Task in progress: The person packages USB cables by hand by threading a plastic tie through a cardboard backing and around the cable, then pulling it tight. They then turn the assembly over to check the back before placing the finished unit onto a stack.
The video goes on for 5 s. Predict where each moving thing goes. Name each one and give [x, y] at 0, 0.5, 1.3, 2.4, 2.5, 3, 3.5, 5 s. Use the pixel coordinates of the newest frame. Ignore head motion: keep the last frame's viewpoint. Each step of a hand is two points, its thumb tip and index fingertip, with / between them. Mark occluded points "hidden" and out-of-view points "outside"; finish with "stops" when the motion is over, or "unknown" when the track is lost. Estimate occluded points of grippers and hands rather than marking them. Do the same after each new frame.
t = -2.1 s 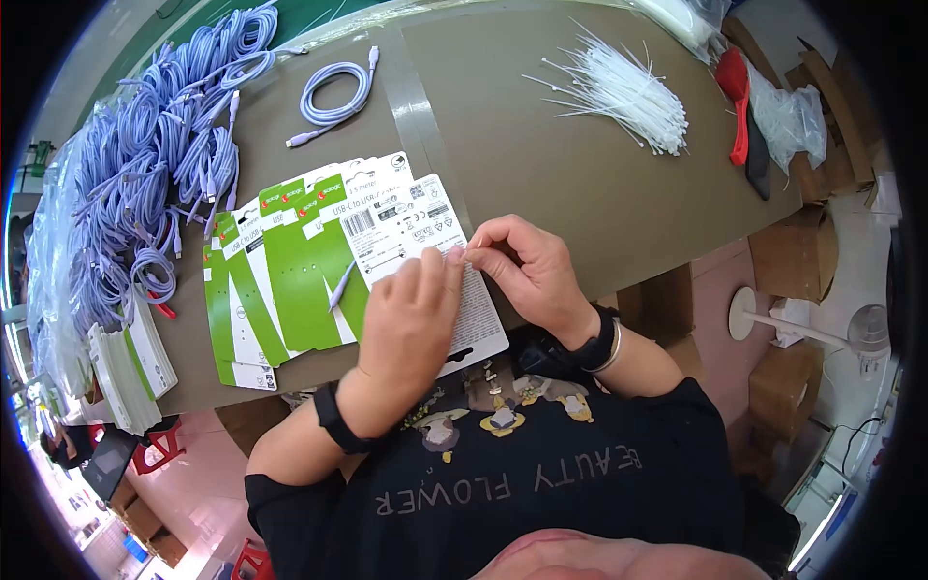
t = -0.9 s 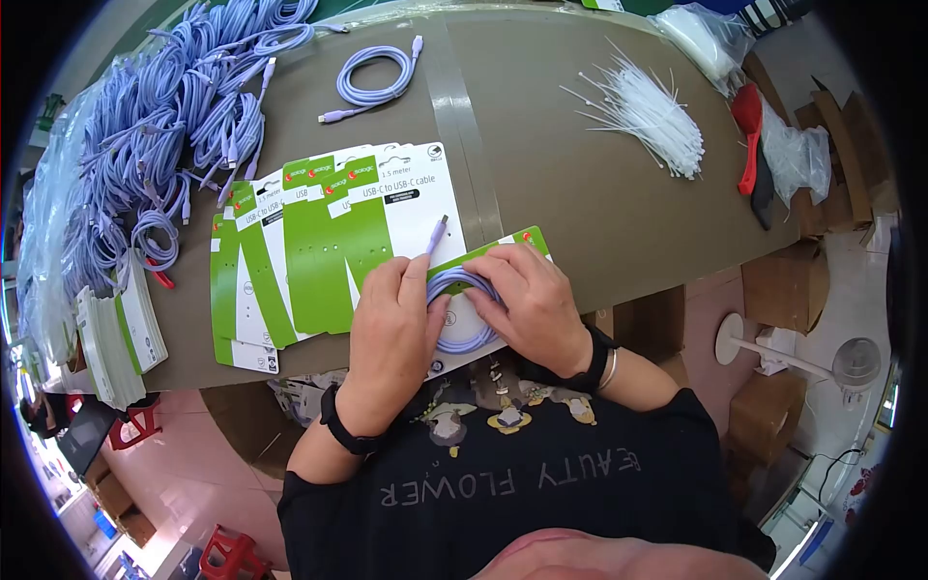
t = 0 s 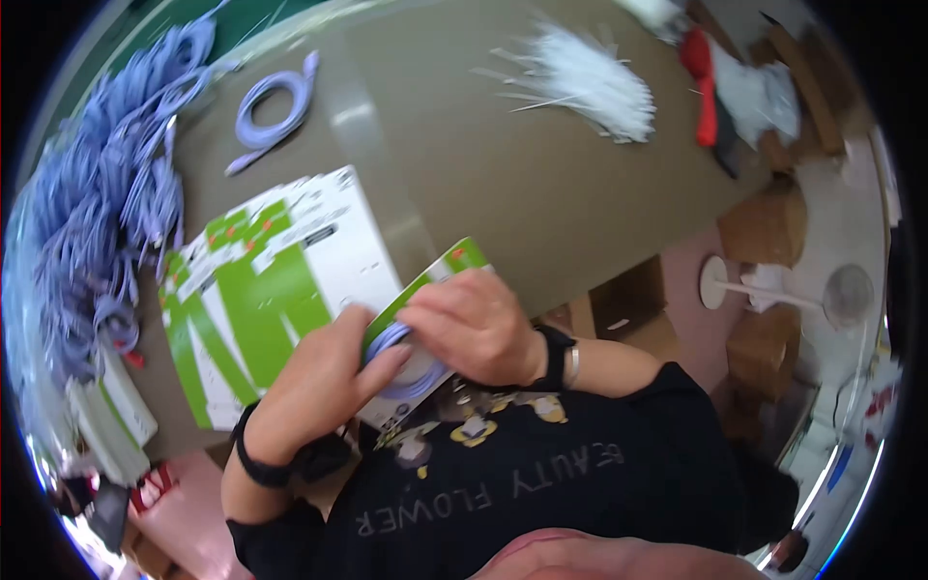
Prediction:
green and white backing card: [413, 341] [387, 312] [246, 356] [362, 300] [351, 286] [354, 248] [372, 244] [380, 254]
coiled purple USB cable: [405, 362] [372, 342] [240, 393] [346, 347] [342, 327] [341, 287] [364, 276] [380, 274]
white zip tie: hidden [412, 355] [353, 396] [399, 346] [395, 325] hidden hidden hidden
white zip tie: hidden hidden [461, 92] [339, 331] [333, 345] [377, 296] [371, 281] [375, 292]
left hand: [395, 356]/[366, 336] [338, 344]/[335, 323] [221, 369]/[278, 305] [301, 358]/[301, 301] [307, 347]/[299, 294] [344, 323]/[318, 265] [343, 307]/[335, 269] [362, 312]/[351, 271]
right hand: [423, 329]/[408, 314] [597, 98]/[594, 83] [506, 173]/[507, 162] [441, 250]/[443, 224] [489, 261]/[488, 240] [418, 287]/[404, 293] [397, 293]/[397, 299] [386, 302]/[395, 303]

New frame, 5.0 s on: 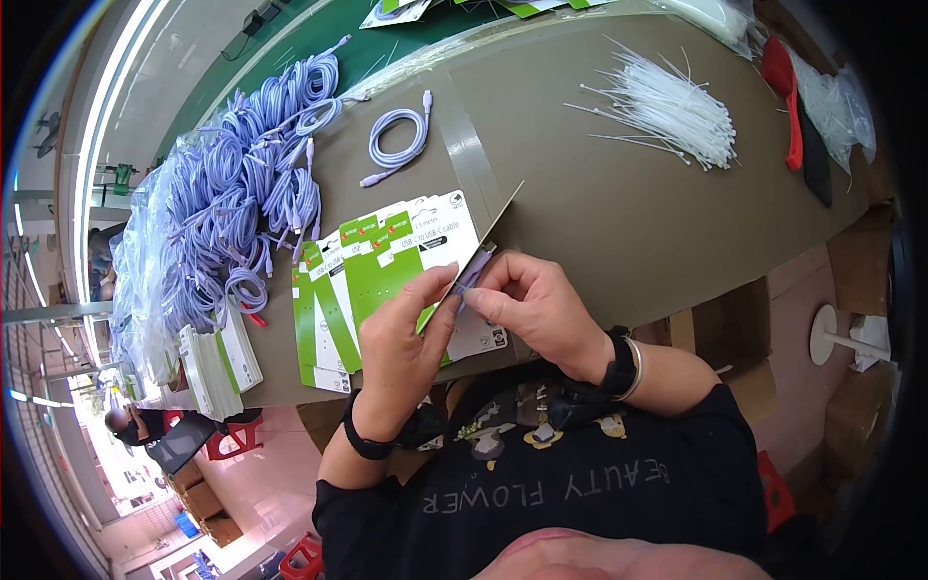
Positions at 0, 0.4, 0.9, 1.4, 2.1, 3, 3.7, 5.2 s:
green and white backing card: [471, 258] [479, 253] [479, 225] [462, 296] [471, 314] [448, 289] [490, 314] [441, 272]
coiled purple USB cable: [470, 274] [464, 287] [459, 303] [454, 316] [464, 324] [443, 313] [466, 347] [441, 297]
white zip tie: hidden hidden hidden [482, 327] hidden hidden [510, 362] [480, 285]
white zip tie: [464, 287] [468, 293] [400, 247] [431, 298] [445, 298] [414, 297] [429, 326] [404, 283]
left hand: [453, 302]/[446, 269] [452, 314]/[453, 276] [454, 336]/[464, 303] [433, 322]/[421, 283] [446, 331]/[423, 290] [425, 324]/[401, 288] [414, 347]/[414, 288] [423, 312]/[402, 283]
right hand: [471, 296]/[479, 299] [475, 290]/[485, 288] [451, 299]/[455, 283] [458, 243]/[471, 205] [473, 302]/[479, 284] [465, 361]/[445, 336] [523, 264]/[507, 227] [681, 131]/[684, 128]

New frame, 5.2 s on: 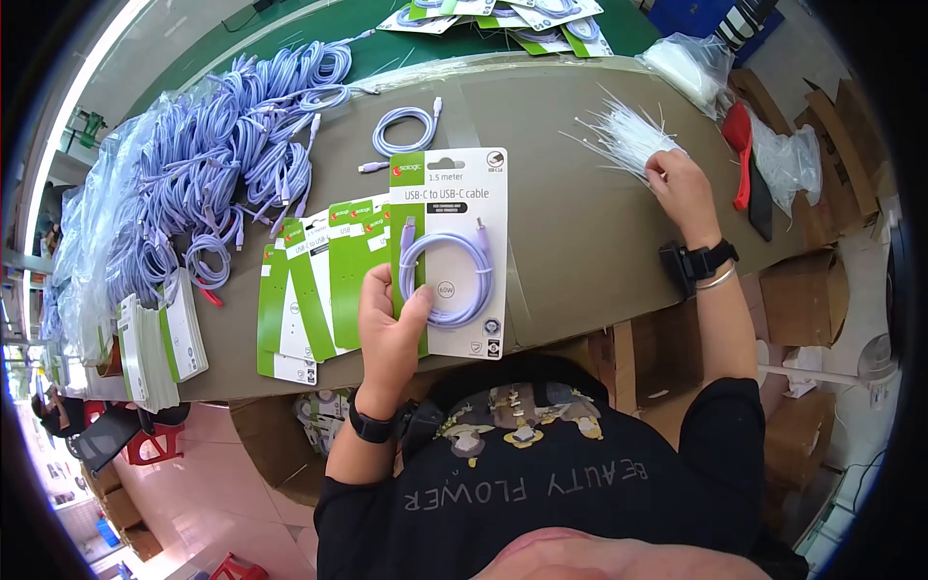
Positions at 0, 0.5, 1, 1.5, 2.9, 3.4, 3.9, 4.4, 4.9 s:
green and white backing card: [448, 254] [392, 261] [359, 248] [366, 247] [382, 218] [434, 234] [366, 224] [487, 332] [434, 264]
coiled purple USB cable: [445, 278] [384, 274] hidden hidden [405, 255] [443, 261] [401, 260] [419, 275] [435, 289]
white zip tie: [409, 261] [390, 246] [370, 230] [386, 237] hidden hidden hidden hidden hidden
white zip tie: hidden [613, 130] [419, 334] [417, 301] [440, 302] [437, 293] [434, 284] [374, 327] [357, 288]
left hand: [427, 291]/[404, 262] [359, 284]/[395, 271] [369, 275]/[407, 266] [363, 279]/[412, 270] [408, 291]/[368, 264] [437, 298]/[408, 266] [407, 293]/[374, 259] [413, 327]/[426, 273] [424, 317]/[416, 266]
right hand: [654, 168]/[656, 166] [636, 135]/[622, 131] [481, 310]/[475, 300] [472, 296]/[466, 285] [464, 329]/[462, 312] [448, 295]/[446, 280] [450, 292]/[454, 299] [455, 288]/[455, 300] [462, 277]/[463, 269]

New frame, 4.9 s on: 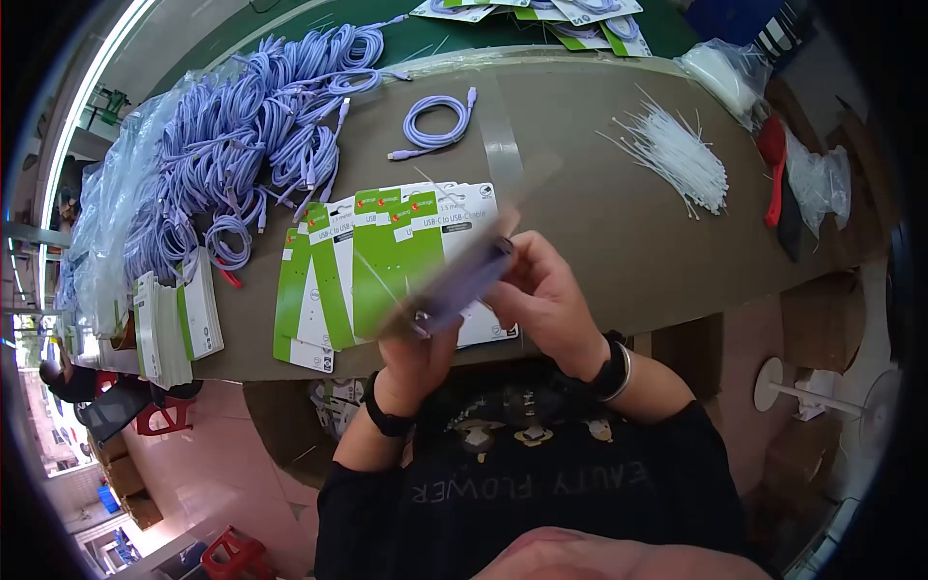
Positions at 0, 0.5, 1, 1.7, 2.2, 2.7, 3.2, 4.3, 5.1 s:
green and white backing card: [461, 261] [467, 233] [432, 235] [340, 273] [386, 245] outside outside hidden hidden
coiled purple USB cable: [461, 287] [464, 265] [438, 272] [404, 262] [385, 256] outside outside hidden hidden
coiled purple USB cable: [435, 122] [435, 122] [435, 122] [435, 122] [435, 122] [435, 122] [417, 123] [482, 307] [497, 289]
white zip tie: hidden [504, 240] [480, 245] hidden hidden hidden hidden hidden hidden
white zip tie: hidden [420, 252] [391, 265] hidden hidden hidden hidden hidden hidden
white zip tie: [380, 280] [465, 321] [456, 318] hidden hidden hidden hidden hidden hidden
left hand: [447, 315]/[442, 261] [435, 291]/[438, 239] [416, 306]/[413, 247] [365, 283]/[408, 275] [396, 277]/[420, 245] [471, 317]/[450, 263] [460, 309]/[443, 263] [395, 275]/[465, 282] [472, 266]/[467, 235]
right hand: [490, 278]/[492, 270] [485, 306]/[471, 276] [514, 275]/[506, 243] [502, 293]/[504, 267] [510, 333]/[502, 299] outside [446, 118]/[477, 115] [524, 279]/[485, 244] [511, 278]/[498, 247]

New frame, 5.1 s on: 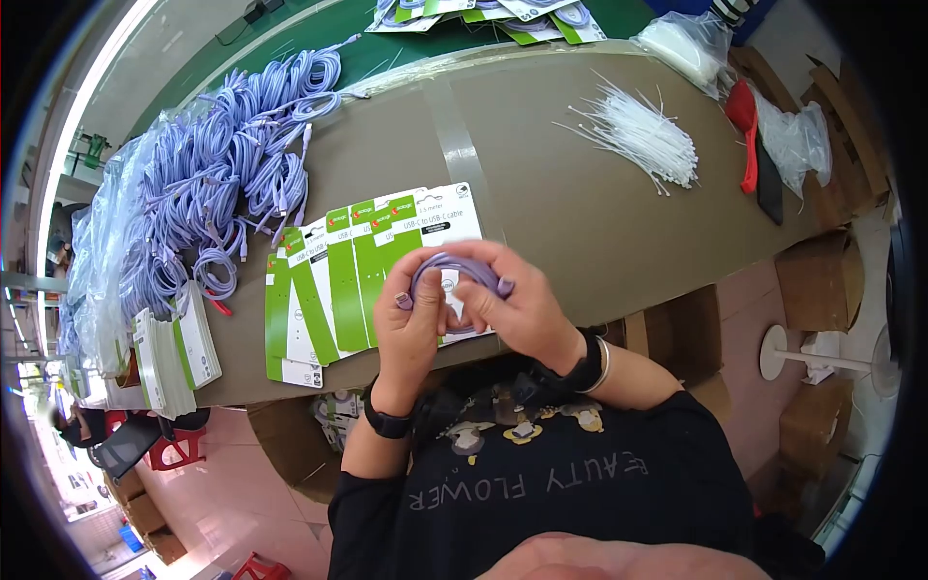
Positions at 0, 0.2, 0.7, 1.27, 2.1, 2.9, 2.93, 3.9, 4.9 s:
green and white backing card: [439, 235] [439, 235] [439, 235] [448, 271] [418, 224] [398, 222] [400, 221] [416, 215] [486, 295]
coiled purple USB cable: [455, 290] [460, 290] [446, 264] [439, 268] [403, 222] [336, 226] [338, 225] [365, 245] [454, 288]
white zip tie: hidden hidden hidden hidden hidden [636, 130] [634, 128] [439, 261] [498, 229]
left hand: [433, 271]/[428, 242] [444, 279]/[450, 251] [425, 247]/[429, 234] [433, 250]/[435, 232] [402, 267]/[391, 237] [365, 273]/[371, 237] [368, 272]/[374, 236] [396, 272]/[387, 245] [444, 332]/[454, 304]
right hand: [468, 278]/[454, 250] [476, 270]/[463, 243] [511, 236]/[510, 212] [455, 248]/[450, 228] [534, 213]/[542, 175] [648, 154]/[644, 156] [645, 153]/[641, 156] [488, 279]/[500, 276] [491, 252]/[492, 258]

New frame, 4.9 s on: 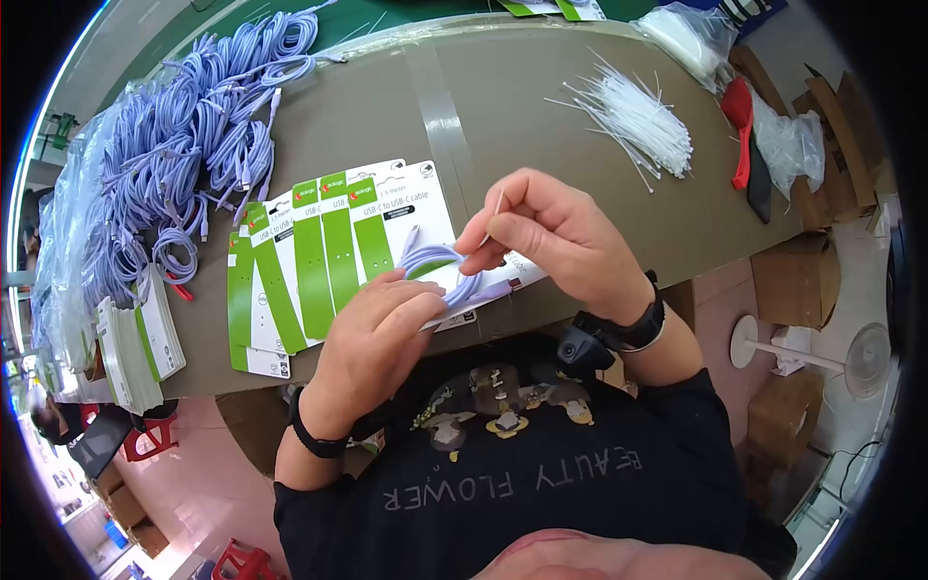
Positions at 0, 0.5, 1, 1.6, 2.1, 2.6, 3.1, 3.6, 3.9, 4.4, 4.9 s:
green and white backing card: [471, 283] [468, 276] [465, 269] [458, 275] [438, 300] [458, 307] stops
white zip tie: [494, 212] [448, 267] [440, 271] [443, 293] [480, 296] [469, 280] [476, 275] stops
right hand: [486, 239]/[487, 246] [463, 275]/[463, 253] [475, 321]/[466, 316] [486, 345]/[484, 347] [501, 351]/[507, 338] [488, 267]/[487, 263] [492, 279]/[492, 266] [486, 278]/[481, 264] stops

